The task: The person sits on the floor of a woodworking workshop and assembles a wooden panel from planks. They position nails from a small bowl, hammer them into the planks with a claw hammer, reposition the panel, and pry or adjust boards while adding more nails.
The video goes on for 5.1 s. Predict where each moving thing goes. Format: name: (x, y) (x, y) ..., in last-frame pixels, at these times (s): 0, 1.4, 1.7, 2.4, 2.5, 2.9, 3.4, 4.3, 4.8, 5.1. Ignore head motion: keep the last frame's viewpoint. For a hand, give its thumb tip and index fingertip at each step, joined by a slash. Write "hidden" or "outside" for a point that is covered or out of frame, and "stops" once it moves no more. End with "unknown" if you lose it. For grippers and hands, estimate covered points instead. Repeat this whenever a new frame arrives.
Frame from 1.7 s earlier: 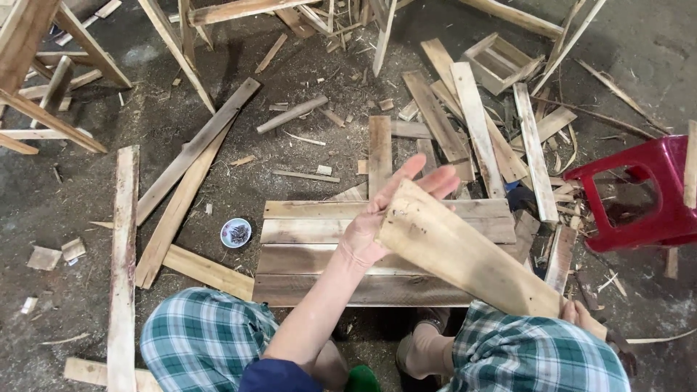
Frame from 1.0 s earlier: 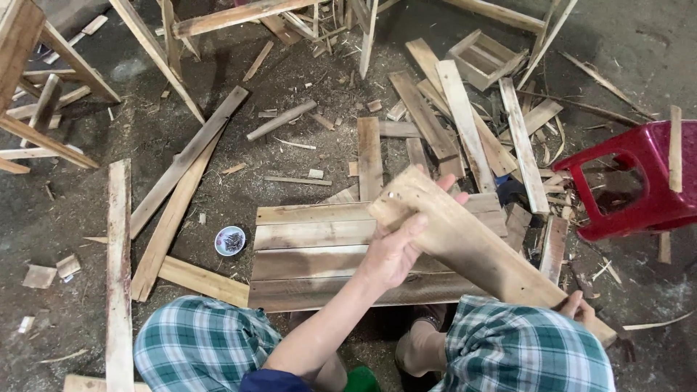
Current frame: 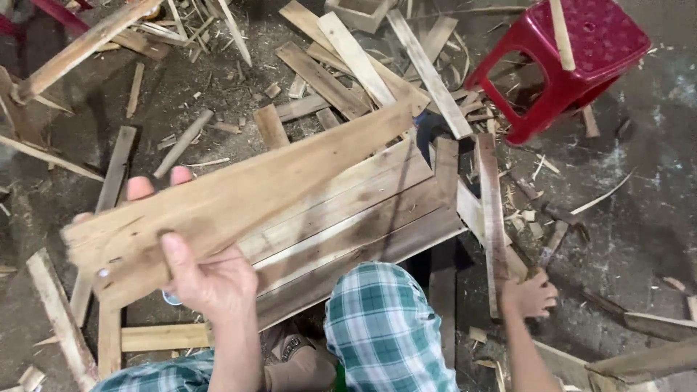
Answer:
light wooden plank with nail holes: (245, 196) (217, 201) (273, 182) (236, 193) (236, 195) (248, 193) (257, 188) (263, 190) (265, 187) (273, 185)
claw hammer with wooden handle: (550, 250) (505, 112) (336, 227) (322, 157) (301, 157) (162, 153) (75, 158) (143, 174) (57, 219) (58, 202)
left hand: (177, 235)/(82, 224) (233, 203)/(199, 177) (295, 179)/(262, 140) (284, 213)/(213, 134) (283, 214)/(210, 135) (287, 193)/(213, 125) (277, 207)/(243, 129) (282, 202)/(258, 138) (283, 211)/(252, 132) (289, 210)/(253, 135)
right hand: (518, 279)/(537, 274) (615, 67)/(602, 59) (609, 63)/(580, 91) (545, 63)/(559, 50) unknown

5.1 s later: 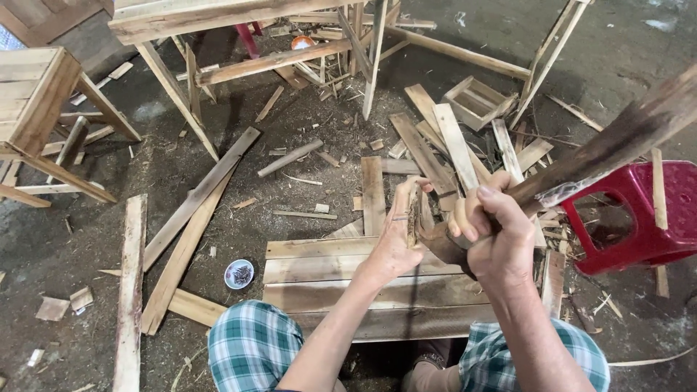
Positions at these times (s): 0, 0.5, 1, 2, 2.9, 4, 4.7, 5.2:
light wooden plank with nail holes: (419, 218) (419, 220) (422, 233) (434, 259) (417, 266) (442, 238) (405, 245) (409, 250)
claw hammer with wooden handle: (555, 185) (561, 191) (562, 196) (574, 250) (554, 234) (477, 228) (472, 215) (485, 215)
left hand: (418, 243)/(428, 176) (431, 250)/(434, 181) (417, 181)/(422, 218) (397, 212)/(431, 240) (406, 209)/(410, 218) (232, 265)/(230, 269) (413, 314)/(373, 213) (407, 285)/(386, 262)
right hand: (488, 192)/(498, 215) (505, 193)/(510, 209) (507, 201)/(513, 216) (531, 226)/(535, 250) (495, 248)/(488, 246) (458, 240)/(440, 231) (418, 253)/(416, 242) (424, 256)/(423, 248)

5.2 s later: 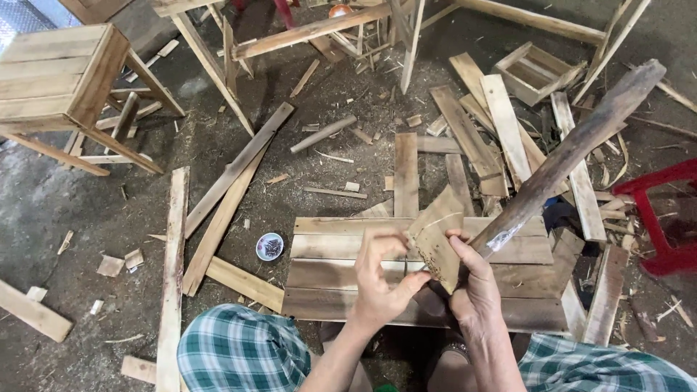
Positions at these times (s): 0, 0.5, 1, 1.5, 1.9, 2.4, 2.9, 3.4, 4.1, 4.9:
light wooden plank with nail holes: (438, 236) (433, 237) (439, 232) (432, 177) (423, 155) (434, 140) (433, 131) (443, 133) (447, 142) (449, 145)
claw hammer with wooden handle: (528, 201) (510, 203) (522, 198) (590, 195) (652, 192) (511, 203) (560, 206) (510, 227) (513, 233) (512, 233)
left hand: (430, 276)/(408, 250) (409, 272)/(413, 271) (424, 270)/(417, 254) (428, 179)/(420, 179) (420, 139)/(404, 151) (425, 122)/(421, 90) (445, 125)/(410, 72) (444, 149)/(448, 100) (452, 161)/(461, 109) (453, 163)/(465, 111)
right hand: (454, 244)/(453, 234) (447, 247)/(443, 234) (456, 237)/(450, 222) (541, 201)/(529, 204) (618, 177)/(608, 165) (563, 167)/(586, 159) (564, 157)/(558, 118) (557, 170)/(507, 180) (577, 163)/(538, 167) (576, 160)/(532, 166)

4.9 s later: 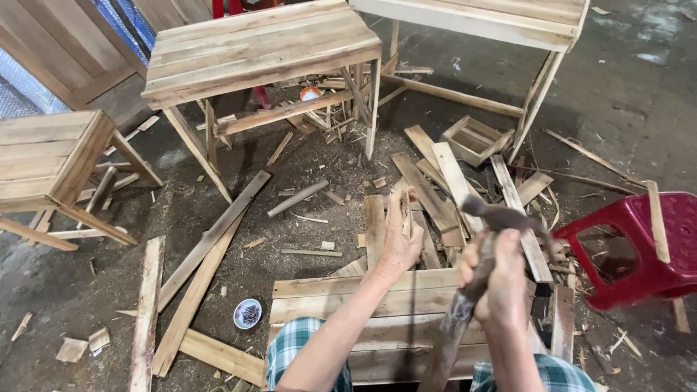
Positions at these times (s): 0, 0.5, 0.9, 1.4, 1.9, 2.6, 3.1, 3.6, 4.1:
light wooden plank with nail holes: (406, 215) (415, 224) (416, 221) (419, 222) (449, 229) (432, 208) (421, 196) (453, 213) (456, 220)
left hand: (412, 229)/(416, 187) (417, 232)/(425, 190) (418, 230)/(423, 189) (424, 233)/(422, 185) (464, 255)/(425, 190) (428, 213)/(429, 190) (420, 213)/(417, 177) (438, 230)/(448, 194) (444, 237)/(457, 205)
right hand: (508, 228)/(476, 233) (494, 223)/(458, 237) (490, 225)/(456, 240) (490, 231)/(456, 245) (464, 243)/(481, 232) (486, 250)/(481, 236) (494, 240)/(476, 232) (487, 217)/(485, 217) (467, 218)/(476, 226)

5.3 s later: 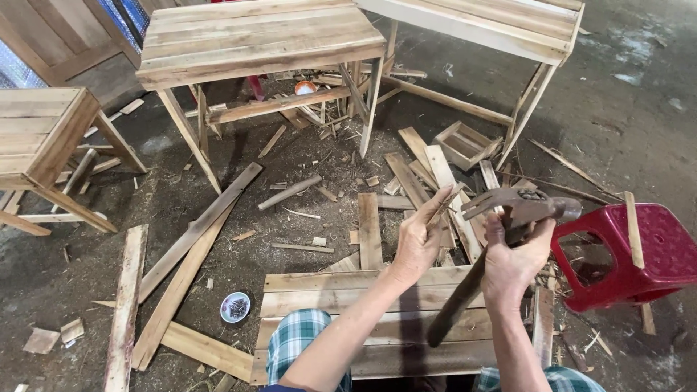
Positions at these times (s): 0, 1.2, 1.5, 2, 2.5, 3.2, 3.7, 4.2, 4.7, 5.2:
light wooden plank with nail holes: (444, 212) (454, 216) (454, 218) (450, 205) (442, 208) (386, 189) (360, 198) (462, 202) (475, 224) (475, 224)
claw hammer with wooden handle: (485, 267) (583, 265) (600, 253) (605, 222) (599, 216) (548, 224) (580, 251) (561, 256) (555, 254) (536, 248)
left hand: (434, 222)/(449, 184) (444, 228)/(458, 188) (437, 234)/(461, 188) (439, 223)/(459, 180) (450, 207)/(439, 181) (395, 177)/(381, 161) (287, 176)/(284, 172) (399, 220)/(385, 210) (404, 285)/(404, 285) (411, 314)/(410, 308)
right hand: (492, 212)/(524, 211) (506, 215)/(522, 186) (515, 215)/(528, 189) (518, 197)/(521, 174) (508, 196)/(512, 178) (518, 223)/(517, 192) (563, 254)/(579, 247) (537, 253)/(556, 254) (537, 263)/(552, 254) (520, 259)/(533, 241)

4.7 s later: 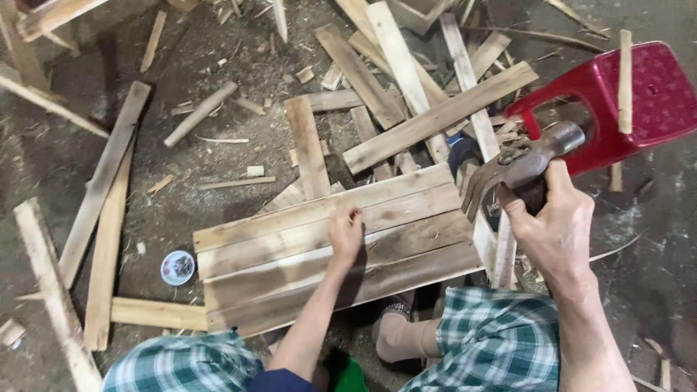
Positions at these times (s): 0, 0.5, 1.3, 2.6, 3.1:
light wooden plank with nail holes: (441, 118) (441, 118) (441, 118) (430, 120) (425, 116)
claw hammer with wooden handle: (530, 180) (506, 182) (467, 170) (574, 194) (580, 189)
left hand: (359, 215)/(359, 214) (371, 243)/(370, 238) (173, 269)/(169, 265) (351, 168)/(347, 156) (348, 168)/(349, 135)
right hand: (506, 194)/(526, 180) (483, 200)/(502, 173) (454, 185)/(460, 171) (546, 206)/(569, 191) (543, 197)/(574, 171)

